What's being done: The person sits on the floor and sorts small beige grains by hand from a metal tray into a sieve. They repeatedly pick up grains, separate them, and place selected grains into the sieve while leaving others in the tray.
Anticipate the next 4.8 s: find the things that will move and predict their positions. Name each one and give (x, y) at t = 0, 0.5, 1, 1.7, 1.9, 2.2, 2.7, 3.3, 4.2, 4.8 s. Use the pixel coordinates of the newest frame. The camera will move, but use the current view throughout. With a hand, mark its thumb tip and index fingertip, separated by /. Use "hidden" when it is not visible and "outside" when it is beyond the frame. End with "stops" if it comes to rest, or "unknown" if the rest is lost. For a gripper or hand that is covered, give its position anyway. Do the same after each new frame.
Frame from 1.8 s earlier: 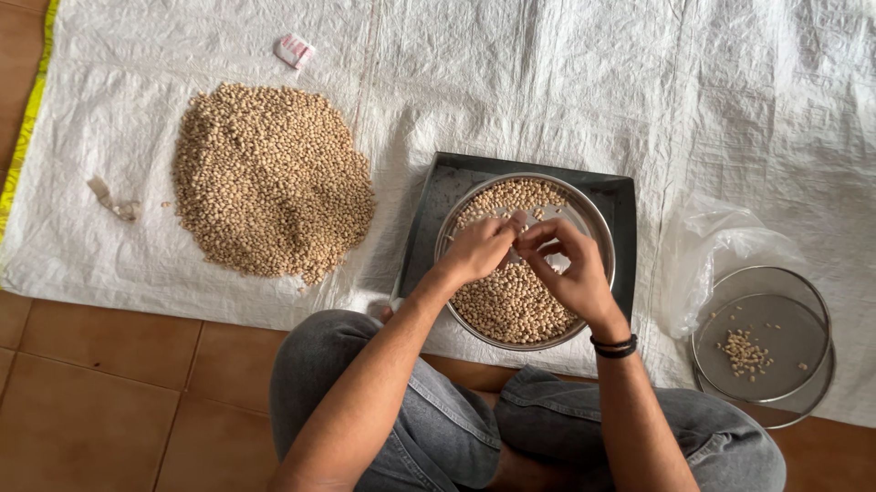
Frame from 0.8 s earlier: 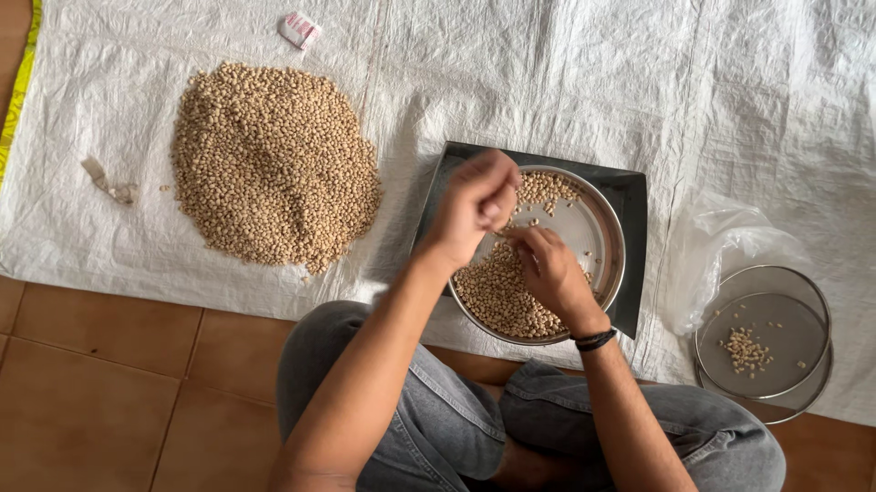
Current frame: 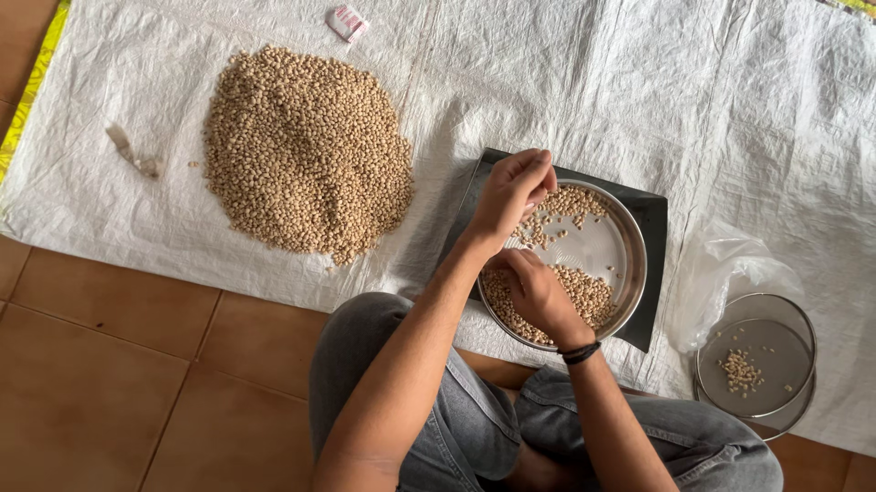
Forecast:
left hand: (542, 159)/(547, 189) (543, 185)/(532, 194) (510, 207)/(510, 205) (508, 211)/(514, 220) (513, 219)/(517, 221) (524, 214)/(524, 213) (518, 211)/(518, 211) (511, 209)/(513, 208) (544, 185)/(537, 214) (498, 217)/(497, 228)
right hand: (505, 272)/(495, 261) (544, 252)/(548, 229) (559, 234)/(553, 218) (612, 254)/(604, 245) (569, 242)/(562, 236) (553, 220)/(550, 222) (547, 223)/(553, 228) (531, 226)/(534, 226) (581, 218)/(577, 206) (574, 243)/(571, 233)

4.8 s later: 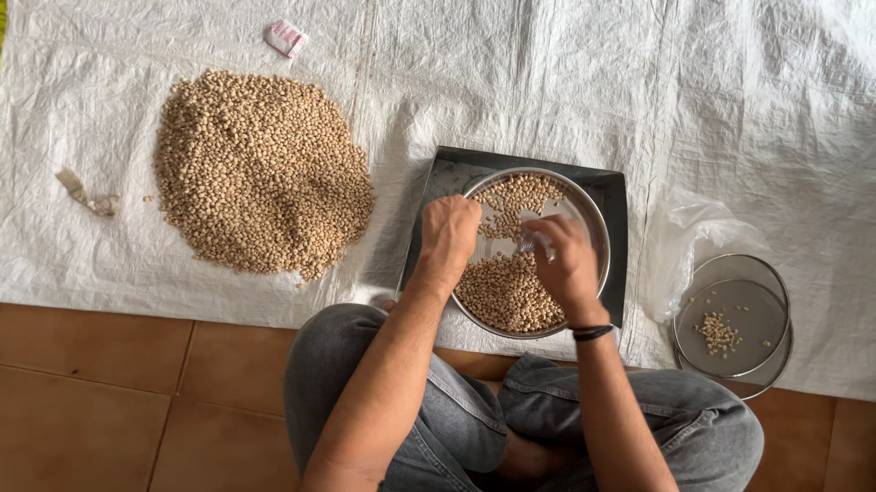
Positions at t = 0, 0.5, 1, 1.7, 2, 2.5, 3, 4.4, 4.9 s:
left hand: (457, 215)/(458, 225) (452, 203)/(456, 221) (457, 229)/(458, 235) (490, 214)/(491, 218) (496, 224)/(503, 227) (492, 236)/(499, 233) (499, 185)/(504, 204) (427, 133)/(450, 176) (417, 135)/(442, 173)
right hand: (530, 232)/(525, 223) (548, 240)/(545, 224) (560, 236)/(558, 223) (527, 243)/(516, 232) (534, 242)/(527, 233) (523, 244)/(521, 233) (513, 246)/(515, 244) (500, 247)/(487, 228) (474, 255)/(471, 247)

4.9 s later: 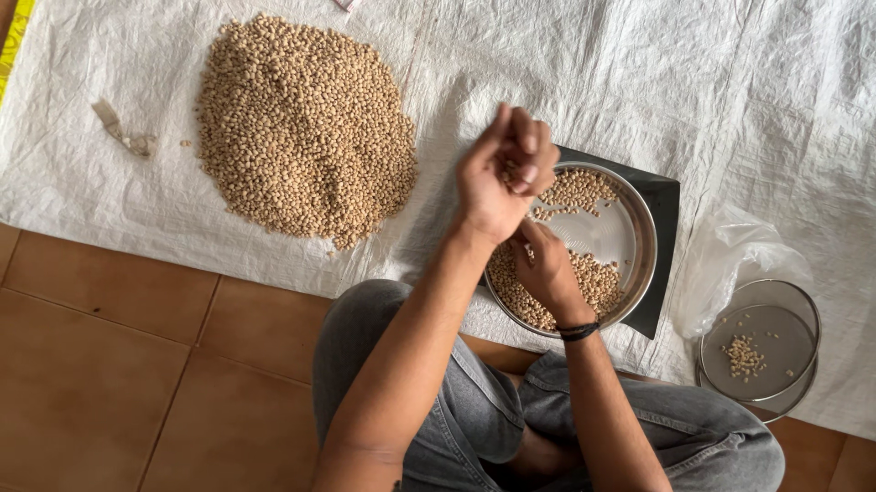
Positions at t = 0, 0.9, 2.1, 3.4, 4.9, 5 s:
left hand: (495, 108)/(517, 155) (552, 132)/(558, 165) (558, 141)/(561, 170) (566, 136)/(556, 177) (540, 128)/(557, 171) (542, 129)/(556, 168)
right hand: (514, 242)/(512, 233) (548, 224)/(543, 204) (537, 212)/(541, 214) (583, 222)/(586, 214) (620, 233)/(626, 216) (624, 227)/(634, 199)

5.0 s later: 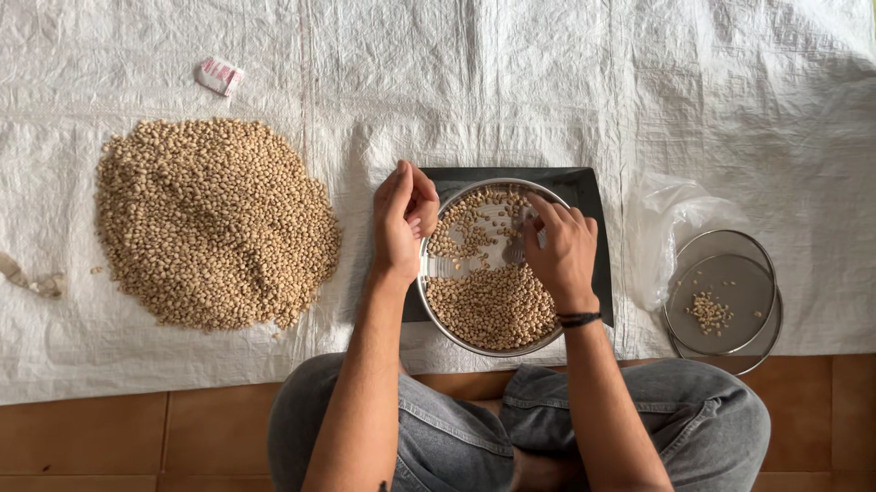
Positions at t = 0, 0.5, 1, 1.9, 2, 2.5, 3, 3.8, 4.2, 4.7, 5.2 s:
left hand: (403, 168)/(433, 198) (427, 170)/(444, 201) (433, 171)/(447, 204) (476, 199)/(486, 249) (477, 200)/(486, 247) (473, 193)/(471, 237) (403, 167)/(424, 209) (445, 183)/(447, 220) (464, 197)/(464, 244) (417, 163)/(435, 202) (429, 171)/(444, 206)
right hand: (531, 224)/(531, 196) (542, 217)/(538, 202) (536, 209)/(534, 202) (496, 245)/(498, 238) (506, 229)/(504, 220) (482, 233)/(488, 224) (531, 237)/(533, 227) (526, 226)/(528, 224) (499, 228)/(499, 225) (450, 244)/(447, 242) (456, 237)/(459, 240)

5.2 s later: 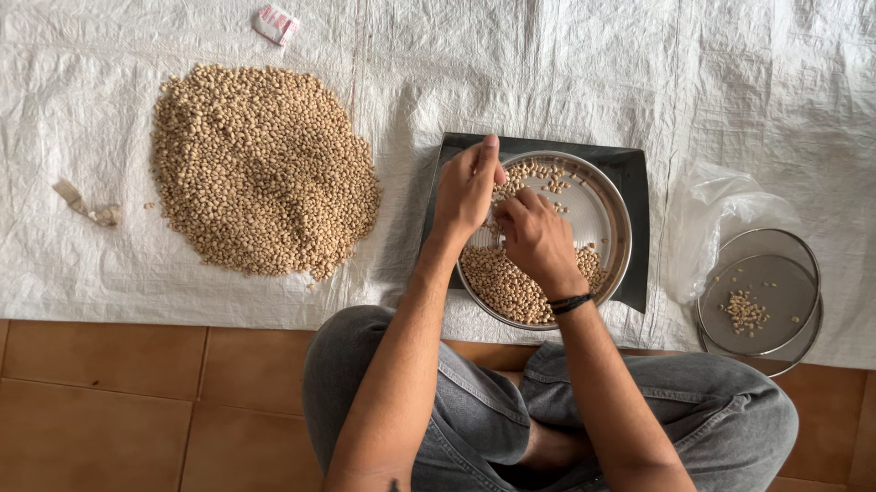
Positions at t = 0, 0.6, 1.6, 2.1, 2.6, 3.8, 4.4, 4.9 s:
left hand: (488, 141)/(496, 179) (503, 153)/(503, 188) (492, 138)/(498, 171) (498, 142)/(500, 176) (522, 162)/(520, 213) (477, 129)/(488, 168) stops
right hand: (502, 213)/(505, 216) (503, 207)/(503, 206) (489, 219)/(486, 207) (475, 222)/(482, 207) (537, 207)/(540, 203) (578, 222)/(588, 195) (544, 262)/(532, 238) (489, 269)/(474, 240)

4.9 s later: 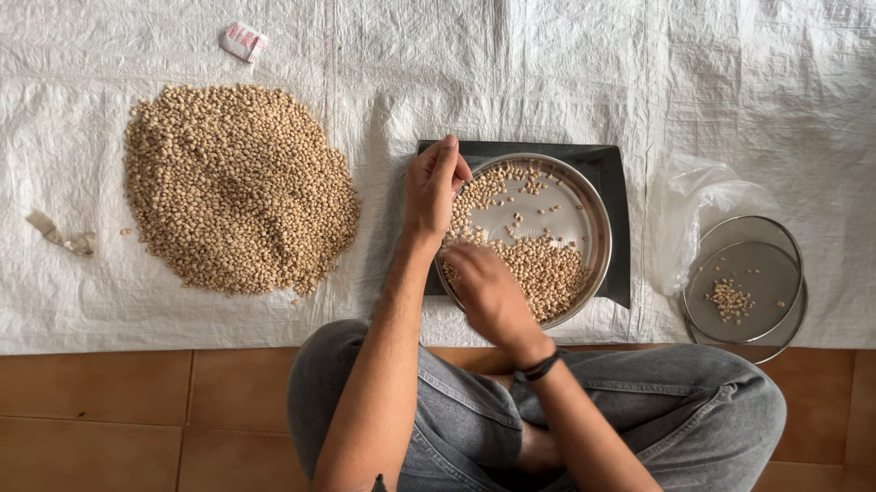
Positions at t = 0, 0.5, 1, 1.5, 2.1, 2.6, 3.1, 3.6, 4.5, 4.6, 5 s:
left hand: (449, 140)/(461, 178) (451, 141)/(465, 178) (452, 142)/(465, 180) (459, 143)/(469, 182) (472, 156)/(476, 191) (476, 157)/(479, 190) (468, 166)/(480, 209) (470, 154)/(467, 194) (476, 166)/(477, 197) stops
right hand: (468, 276)/(450, 248) (516, 200)/(504, 173) (557, 223)/(547, 203) (495, 200)/(499, 199) (494, 191)/(497, 187) (494, 182)/(501, 184) (506, 193)/(505, 188) (556, 236)/(556, 230) (536, 200)/(539, 189) (536, 200)/(539, 189) (513, 188)/(513, 183)

